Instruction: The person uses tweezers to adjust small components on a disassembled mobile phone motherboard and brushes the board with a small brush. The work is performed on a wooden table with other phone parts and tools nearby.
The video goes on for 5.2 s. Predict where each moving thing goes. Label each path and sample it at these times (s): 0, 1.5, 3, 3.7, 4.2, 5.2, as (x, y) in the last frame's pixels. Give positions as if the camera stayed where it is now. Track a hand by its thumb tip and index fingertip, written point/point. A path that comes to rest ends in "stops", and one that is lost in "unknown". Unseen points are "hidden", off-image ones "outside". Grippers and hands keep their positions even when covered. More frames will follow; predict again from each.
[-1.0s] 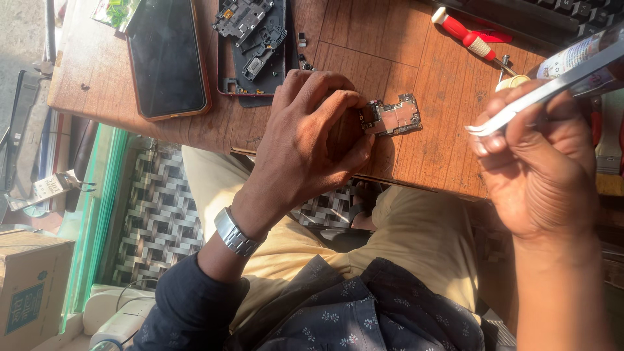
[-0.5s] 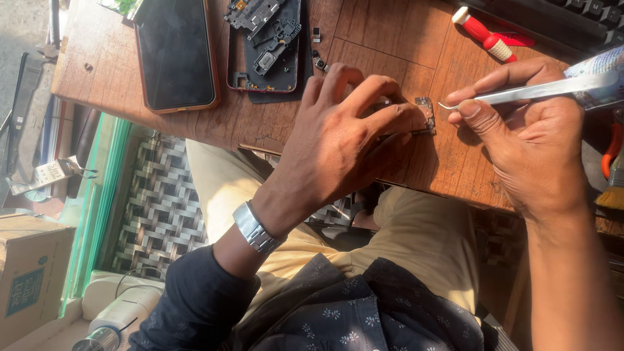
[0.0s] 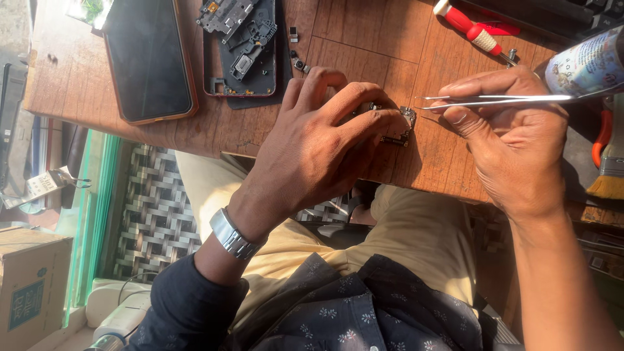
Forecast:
metal curved-tip tweezers: (499, 99) (489, 92) (494, 95) (490, 101) (488, 101) (485, 104)
small phone motherboard with copper shield: (389, 123) (387, 125) (390, 128) (390, 131) (391, 134) (389, 139)
left hand: (377, 150)/(390, 121) (380, 156)/(392, 123) (384, 157)/(387, 131) (383, 164)/(389, 133) (383, 164)/(391, 136) (382, 167)/(394, 142)
right hand: (446, 107)/(464, 91) (439, 96)/(451, 94) (447, 102)/(455, 102) (442, 105)/(451, 103) (441, 103)/(449, 103) (441, 109)/(448, 112)

